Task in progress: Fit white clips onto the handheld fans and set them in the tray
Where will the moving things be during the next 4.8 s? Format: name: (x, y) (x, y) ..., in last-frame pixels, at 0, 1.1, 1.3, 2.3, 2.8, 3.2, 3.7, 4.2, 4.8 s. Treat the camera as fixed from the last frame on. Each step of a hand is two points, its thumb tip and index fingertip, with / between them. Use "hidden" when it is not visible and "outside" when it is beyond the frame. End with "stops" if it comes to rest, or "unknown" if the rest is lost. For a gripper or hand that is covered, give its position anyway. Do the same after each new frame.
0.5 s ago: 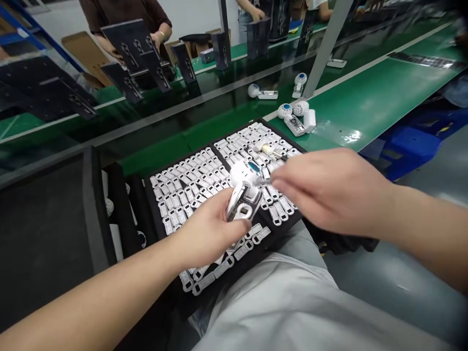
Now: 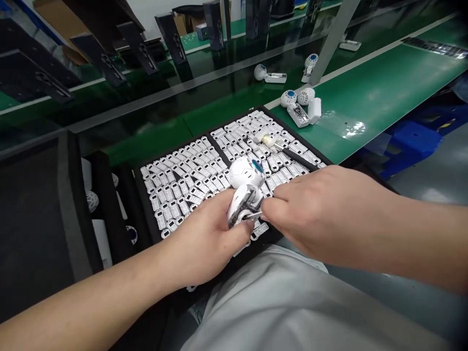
white handheld fan with blue center: (246, 189) (243, 193) (243, 187) (241, 192) (237, 189) (239, 192) (241, 193) (239, 189) (250, 201)
metal tweezers: (257, 214) (252, 218) (251, 211) (250, 215) (250, 217) (251, 215) (251, 217) (262, 206) (262, 213)
white plastic clip: (244, 217) hidden hidden hidden (239, 216) (239, 216) (238, 217) (238, 218) (243, 234)
left hand: (251, 222)/(250, 223) (247, 223)/(247, 222) (248, 217)/(245, 217) (247, 221)/(245, 223) (246, 220)/(242, 218) (247, 220)/(242, 219) (247, 223)/(243, 220) (249, 223)/(247, 216) (249, 239)/(247, 236)
right hand: (267, 218)/(286, 228) (293, 237)/(281, 231) (287, 224)/(284, 224) (283, 240)/(276, 231) (286, 235)/(279, 230) (288, 237)/(279, 233) (286, 247)/(277, 237) (298, 221)/(300, 222) (292, 218)/(290, 216)

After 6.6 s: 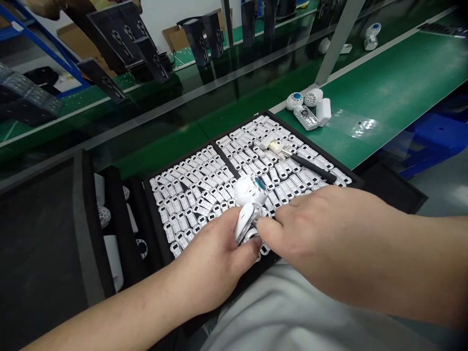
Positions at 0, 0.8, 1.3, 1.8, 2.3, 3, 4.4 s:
metal tweezers: hidden (263, 231) hidden hidden hidden hidden (272, 198)
left hand: (256, 238)/(254, 240) (253, 239)/(253, 234) (256, 240)/(251, 239) (256, 236)/(256, 236) (257, 240)/(254, 238) (258, 239)/(252, 242) (260, 231)/(253, 224)
right hand: (301, 249)/(293, 247) (307, 238)/(302, 242) (296, 253)/(288, 247) (298, 244)/(283, 242) (291, 245)/(288, 249) (297, 254)/(287, 251) (284, 200)/(287, 202)

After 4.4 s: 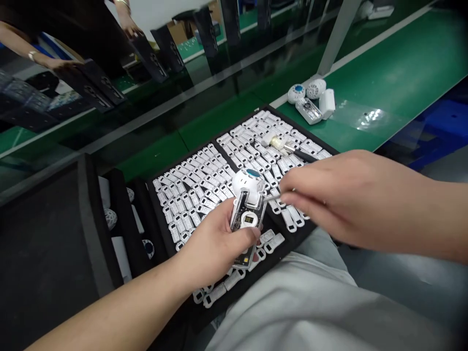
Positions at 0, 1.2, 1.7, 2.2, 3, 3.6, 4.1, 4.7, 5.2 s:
white handheld fan with blue center: (248, 209) (194, 166) (197, 167) (191, 169) (118, 148) stops
white handheld fan with blue center: hidden hidden hidden hidden outside (10, 348) (69, 285) (194, 174) (199, 178)
small hammer with padded white head: (292, 151) (297, 161) (285, 192) (274, 218) (300, 165) stops
metal tweezers: (275, 197) (256, 208) stops
white plastic clip: (248, 224) (184, 173) (185, 179) (177, 185) hidden hidden hidden hidden hidden
white plastic clip: hidden hidden hidden hidden hidden (249, 232) (239, 216) (198, 212) (195, 207)
left hand: (263, 230)/(256, 223) (209, 184)/(193, 165) (213, 196)/(197, 172) (182, 195)/(187, 172) unknown
right hand: (287, 198)/(290, 200) (300, 171)/(291, 181) unknown

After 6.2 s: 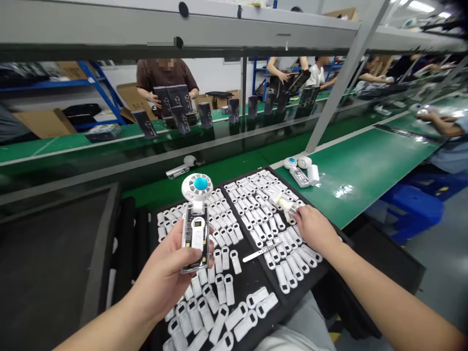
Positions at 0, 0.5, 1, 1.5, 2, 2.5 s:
white handheld fan with blue center: (196, 218) (201, 214) (197, 213) (191, 210) (170, 206) (148, 201)
small hammer with padded white head: (294, 212) (319, 255) (238, 270) (258, 225) (265, 230) hidden
white plastic clip: (198, 234) (195, 231) (187, 233) (187, 223) hidden hidden
left hand: (210, 247)/(208, 223) (207, 254)/(201, 223) (181, 233)/(191, 219) (200, 222)/(196, 221) unknown
right hand: (298, 214)/(298, 217) (265, 252)/(253, 262) (246, 277)/(236, 286) (265, 228)/(266, 233) (211, 247)/(207, 242) (201, 243)/(196, 242)

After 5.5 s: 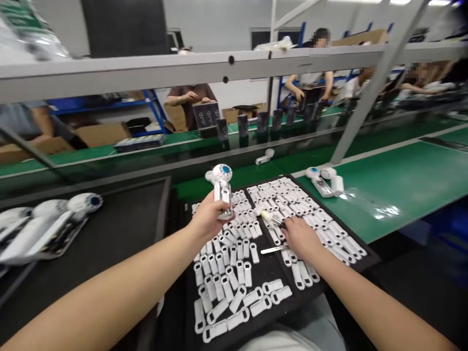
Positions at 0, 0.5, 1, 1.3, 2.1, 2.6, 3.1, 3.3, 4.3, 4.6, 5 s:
white handheld fan with blue center: (223, 190) (226, 230) (207, 216) (206, 175) (167, 204) (162, 185) (179, 148) (182, 145) (195, 192) (201, 209) (177, 206)
small hammer with padded white head: (278, 222) (269, 271) (305, 274) (285, 217) (297, 210) stops
metal tweezers: (274, 250) (274, 250) (274, 250) (274, 250) (258, 235) (235, 173) (207, 258) (206, 259) hidden hidden (202, 336)
white plastic clip: (225, 196) (227, 241) (212, 237) (212, 204) (168, 263) (171, 308) hidden hidden hidden hidden outside
left hand: (230, 206)/(228, 191) (246, 272)/(230, 217) (219, 246)/(219, 217) (226, 202)/(221, 197) (192, 254)/(185, 264) unknown
right hand: (284, 227)/(284, 227) (289, 295)/(272, 281) (266, 272)/(253, 261) (288, 228)/(286, 226) (259, 252)/(258, 249) (237, 177)/(230, 186) (237, 260)/(247, 283) (243, 263)/(246, 290) (255, 343)/outside unknown

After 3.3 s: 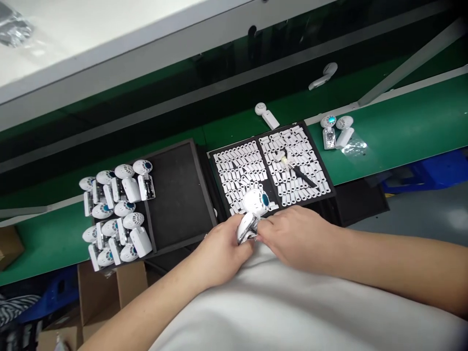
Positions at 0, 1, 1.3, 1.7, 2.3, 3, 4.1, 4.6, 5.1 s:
white handheld fan with blue center: (252, 215) (255, 224) (257, 228) (250, 227) (253, 227) (251, 225) (253, 231) (234, 202) (222, 110)
metal tweezers: (257, 233) hidden hidden (256, 245) hidden hidden hidden (270, 191) (271, 184)
left hand: (247, 243)/(253, 235) (253, 251)/(259, 244) (254, 254)/(260, 247) (248, 259)/(254, 240) (250, 252)/(254, 244) (248, 251)/(250, 246) (252, 258)/(258, 250) (240, 199)/(238, 205) (235, 119)/(229, 121)
right hand: (269, 235)/(269, 239) (271, 248)/(268, 251) (268, 251)/(268, 256) (272, 248)/(271, 253) (271, 252)/(267, 255) (270, 251)/(266, 254) (269, 259)/(265, 261) (271, 195)/(271, 192) (278, 200)/(271, 197)

